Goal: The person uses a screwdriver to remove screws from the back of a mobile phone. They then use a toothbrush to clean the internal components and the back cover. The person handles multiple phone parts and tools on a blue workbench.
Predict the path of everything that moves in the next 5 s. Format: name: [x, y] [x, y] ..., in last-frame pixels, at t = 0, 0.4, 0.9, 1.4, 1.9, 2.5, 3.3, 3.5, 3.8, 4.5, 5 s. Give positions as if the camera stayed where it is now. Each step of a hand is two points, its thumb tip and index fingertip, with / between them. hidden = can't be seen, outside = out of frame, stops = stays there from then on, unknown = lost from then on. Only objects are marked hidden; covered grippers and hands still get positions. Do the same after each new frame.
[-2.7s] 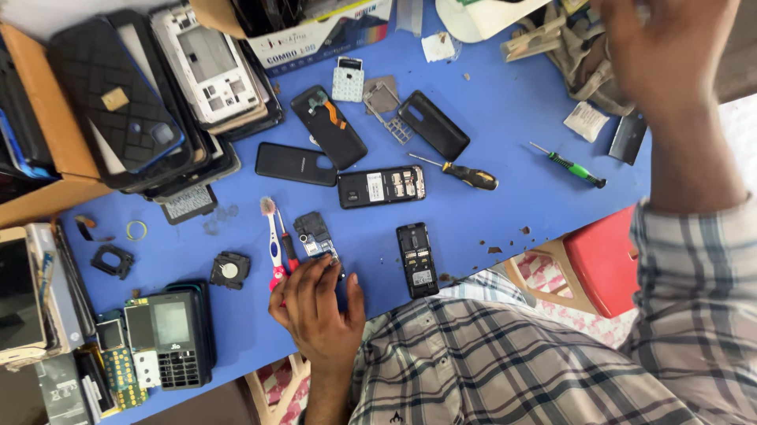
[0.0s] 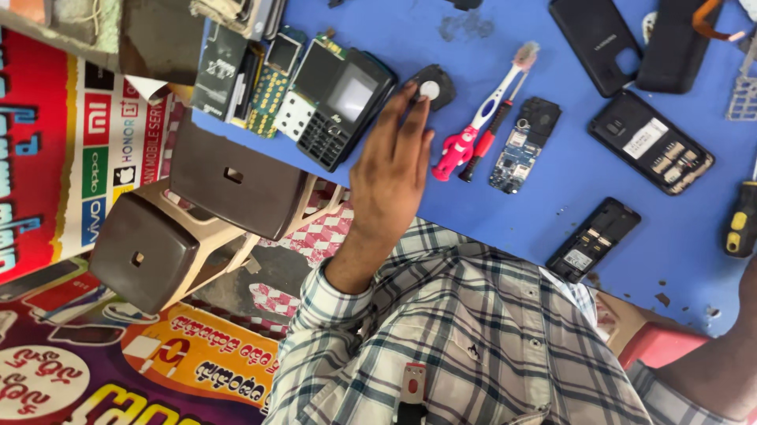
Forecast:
small black speaker module with silver disc: [431, 90] [436, 94] [452, 115] [661, 211] outside hidden hidden hidden hidden hidden hidden
open-backed black phone with teal rim: [651, 142] [651, 142] [651, 142] [651, 142] [651, 142] [651, 142] [651, 142] [642, 144] [696, 173] [610, 245] [656, 258]
small black keypad phone with white keys: [593, 241] [593, 241] [593, 241] [593, 241] [593, 241] [593, 241] [593, 241] [593, 241] [593, 241] [580, 253] [630, 251]
left hand: [432, 127]/[422, 93] [439, 125]/[421, 77] [455, 138]/[433, 89] [617, 224]/[671, 177] [719, 282]/outside unknown

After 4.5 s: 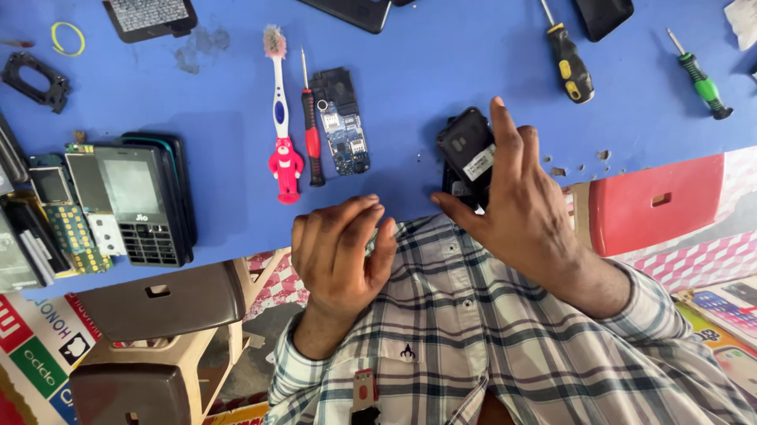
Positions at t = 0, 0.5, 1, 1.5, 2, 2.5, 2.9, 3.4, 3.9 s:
open-backed black phone with teal rim: [475, 161] [518, 149] [597, 141] [703, 14] outside outside [636, 59] [577, 77] [438, 198]
small black keypad phone with white keys: [457, 183] [495, 155] [563, 152] [681, 13] outside outside [579, 110] [527, 118] [436, 214]
left hand: [390, 217]/[375, 208] [374, 223]/[361, 217] [386, 207]/[377, 204] [386, 202]/[377, 201] [386, 200]/[376, 198] [385, 200]/[374, 196] [357, 179]/[342, 171] [363, 182]/[324, 158] unknown
right hand: [441, 195]/[502, 100] [497, 190]/[501, 122] [615, 169]/[538, 137] [654, 43]/outside [584, 17]/outside [593, 32]/outside [579, 107]/[550, 91] [543, 112]/[502, 90] [475, 266]/[442, 212]

